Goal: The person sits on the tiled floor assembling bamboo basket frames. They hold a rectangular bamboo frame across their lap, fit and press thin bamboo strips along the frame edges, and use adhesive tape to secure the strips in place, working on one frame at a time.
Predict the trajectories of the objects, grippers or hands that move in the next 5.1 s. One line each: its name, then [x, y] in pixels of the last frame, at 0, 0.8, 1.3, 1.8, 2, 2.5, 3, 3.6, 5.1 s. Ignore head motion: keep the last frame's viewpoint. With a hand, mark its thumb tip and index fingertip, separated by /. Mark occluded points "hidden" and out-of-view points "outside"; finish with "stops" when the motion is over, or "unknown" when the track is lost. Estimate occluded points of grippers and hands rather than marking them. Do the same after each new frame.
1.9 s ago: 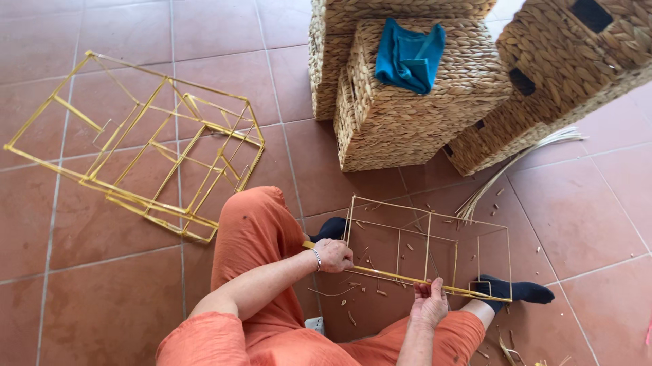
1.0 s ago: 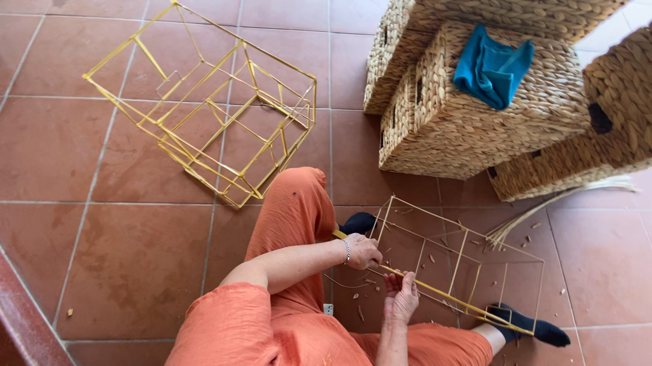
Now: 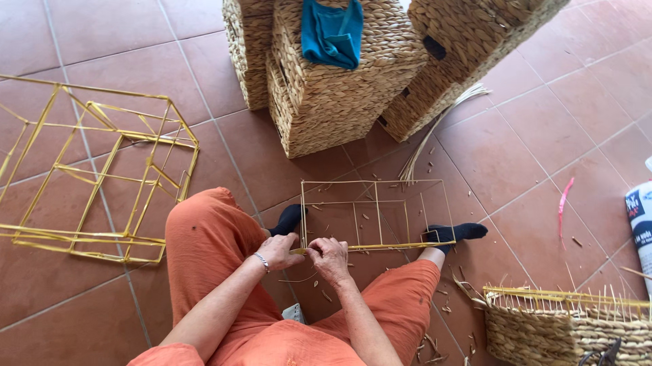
rectangular basket frame: [375, 217] [377, 215] [378, 190] [399, 232] [398, 233] [389, 228] [392, 230] [402, 231] [405, 236]
roll of yellow tape: [294, 251] [287, 261] [380, 205] [421, 285] [417, 288] [375, 281] [343, 260] [310, 242] [290, 235]
left hand: [306, 258]/[297, 237] [308, 245]/[291, 258] [358, 215]/[360, 209] [414, 280]/[413, 283] [412, 280]/[409, 288] [392, 280]/[381, 282] [343, 247]/[336, 257] [331, 253]/[305, 242] [339, 257]/[335, 249]
right hand: [307, 250]/[311, 250] [307, 241]/[311, 244] [416, 198]/[413, 197] [452, 278]/[448, 279] [445, 285]/[441, 286] [437, 288]/[435, 288] [443, 292]/[441, 293] [448, 292]/[447, 295] [420, 292]/[427, 287]

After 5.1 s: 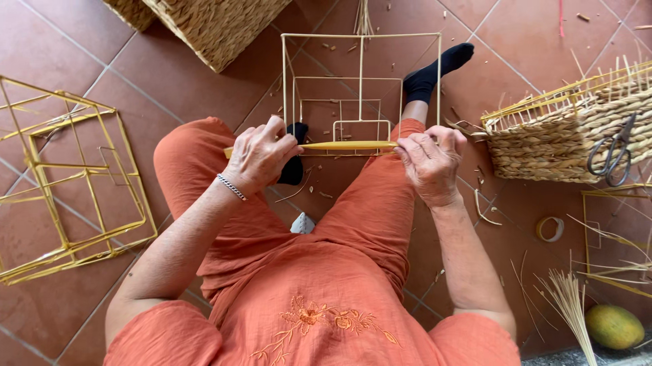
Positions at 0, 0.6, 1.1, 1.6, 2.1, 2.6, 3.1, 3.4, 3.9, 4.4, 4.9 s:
rectangular basket frame: [361, 94] [360, 92] [358, 86] [357, 84] [356, 86] [355, 85] [354, 84] [358, 83] [358, 79] stops
roll of yellow tape: [232, 153] [278, 154] [316, 155] [318, 157] [318, 158] [317, 158] [318, 155] hidden hidden hidden hidden
left hand: [300, 151]/[290, 145] [301, 150]/[295, 147] [321, 165]/[317, 161] [322, 166]/[318, 162] [322, 167]/[319, 162] [321, 166]/[317, 163] [322, 164]/[318, 161] [325, 164]/[321, 160] [324, 160]/[321, 160] [327, 155]/[325, 154] [329, 150]/[326, 145]
right hand: [398, 148]/[402, 140] [432, 131]/[438, 129] [436, 102]/[458, 92] [400, 134]/[391, 119] [392, 134]/[388, 133] [419, 121]/[416, 104] [416, 117]/[412, 114] [381, 140]/[375, 127] [373, 136]/[372, 127] [353, 139]/[349, 130] [353, 136]/[350, 136]

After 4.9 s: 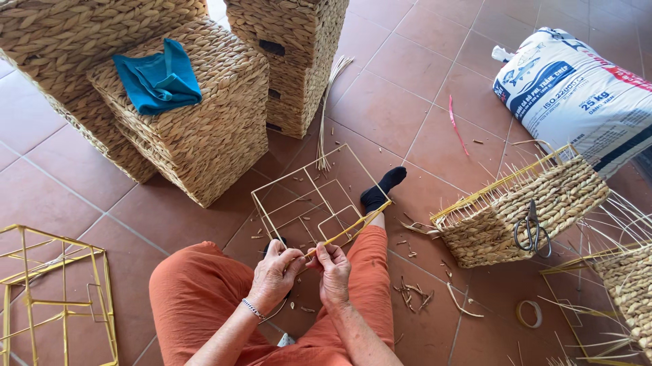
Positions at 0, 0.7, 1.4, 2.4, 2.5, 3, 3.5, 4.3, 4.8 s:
rectangular basket frame: [321, 201] [320, 202] [320, 204] [320, 202] [320, 201] [316, 200] [315, 198] [315, 195] [309, 190]
left hand: [302, 261]/[299, 257] [301, 259]/[298, 259] [302, 259]/[296, 259] [300, 257]/[294, 258] [301, 257]/[295, 258] [299, 256]/[294, 256] [299, 253]/[294, 253] [298, 246]/[292, 246] [291, 244]/[286, 244]
right hand: [322, 248]/[320, 248] [311, 255]/[307, 261] [341, 229]/[339, 232] [372, 206]/[372, 211] [372, 204]/[374, 212] [385, 194]/[380, 200] [382, 190]/[379, 199] [380, 183]/[377, 191] [357, 199]/[357, 195]

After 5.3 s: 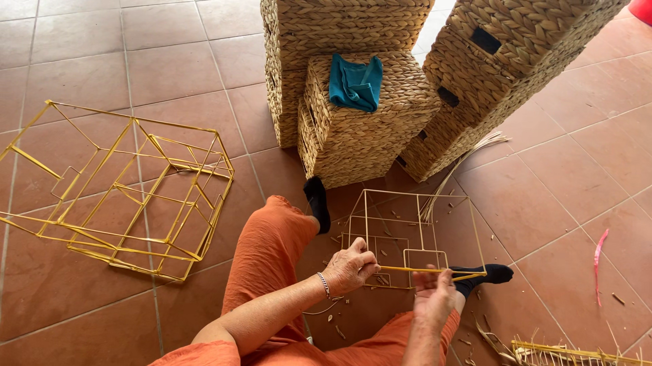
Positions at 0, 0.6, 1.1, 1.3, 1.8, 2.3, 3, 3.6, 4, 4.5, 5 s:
rectangular basket frame: [415, 237] [417, 236] [415, 235] [416, 235] [415, 235] [415, 233] [414, 236] [414, 241] [414, 241] [417, 240] [396, 233]
roll of yellow tape: hidden hidden hidden hidden hidden hidden hidden [354, 279] [340, 283] [352, 287] [409, 278]
left hand: [377, 269]/[372, 267] [379, 272]/[376, 267] [375, 272]/[372, 270] [377, 273]/[373, 269] [376, 272]/[373, 269] [377, 270]/[372, 267] [378, 269]/[370, 268] [348, 288]/[360, 252] [331, 275]/[338, 274] [351, 283]/[340, 288] [397, 275]/[403, 279]
right hand: [446, 271]/[442, 269] [413, 270]/[414, 264] [450, 274]/[446, 271] [451, 273]/[449, 273] [450, 272]/[445, 277] [428, 269]/[426, 265] [417, 266]/[411, 262] [366, 277]/[372, 276] [365, 278]/[370, 281] [371, 269]/[375, 275] [476, 280]/[476, 283]

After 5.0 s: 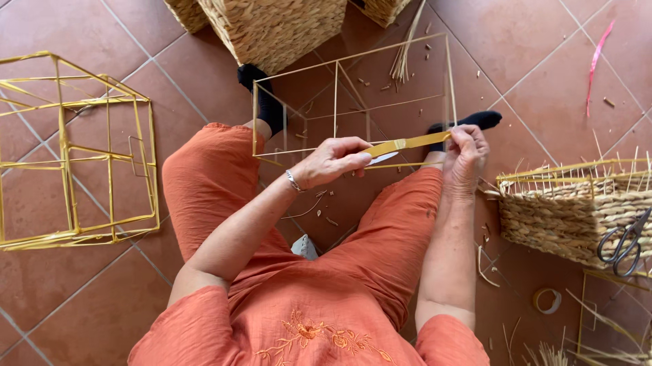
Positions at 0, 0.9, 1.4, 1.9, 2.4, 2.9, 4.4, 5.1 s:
rectangular basket frame: [354, 102] [355, 139] [361, 135] [361, 133] [362, 133] [361, 136] [374, 123] [372, 121]
roll of yellow tape: [379, 153] [322, 188] [273, 190] [259, 171] [260, 170] hidden [261, 185] [262, 185]
left hand: [364, 155]/[372, 155] [334, 180]/[329, 190] [273, 184]/[270, 191] [271, 172]/[250, 173] [272, 173]/[250, 172] [273, 172]/[262, 159] [309, 188]/[304, 188] [312, 188]/[308, 187]
right hand: [457, 128]/[458, 131] [438, 171]/[440, 173] [441, 168]/[443, 171] [441, 168]/[444, 172] [441, 170]/[444, 174] [442, 169]/[445, 173] [381, 159]/[384, 164] [352, 166]/[356, 158]

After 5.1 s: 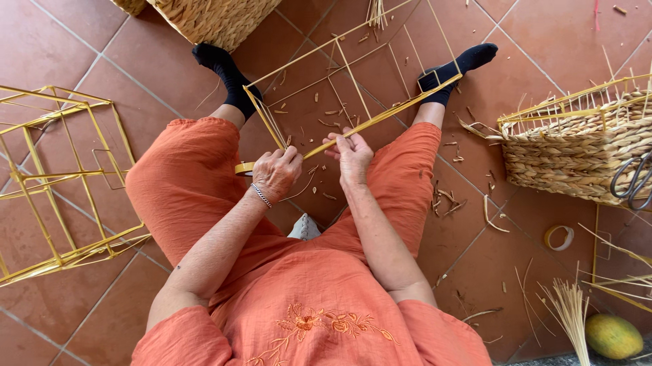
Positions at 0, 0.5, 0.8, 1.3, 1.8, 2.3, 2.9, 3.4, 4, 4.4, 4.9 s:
right hand: [338, 131]/[341, 122] [323, 138]/[322, 136] [320, 136]/[320, 137] [365, 115]/[364, 117] [383, 111]/[386, 114] [384, 101]/[380, 109] [423, 80]/[411, 84] [431, 68]/[436, 73] [448, 67]/[435, 77] [452, 62]/[447, 65] [450, 58]/[446, 65]

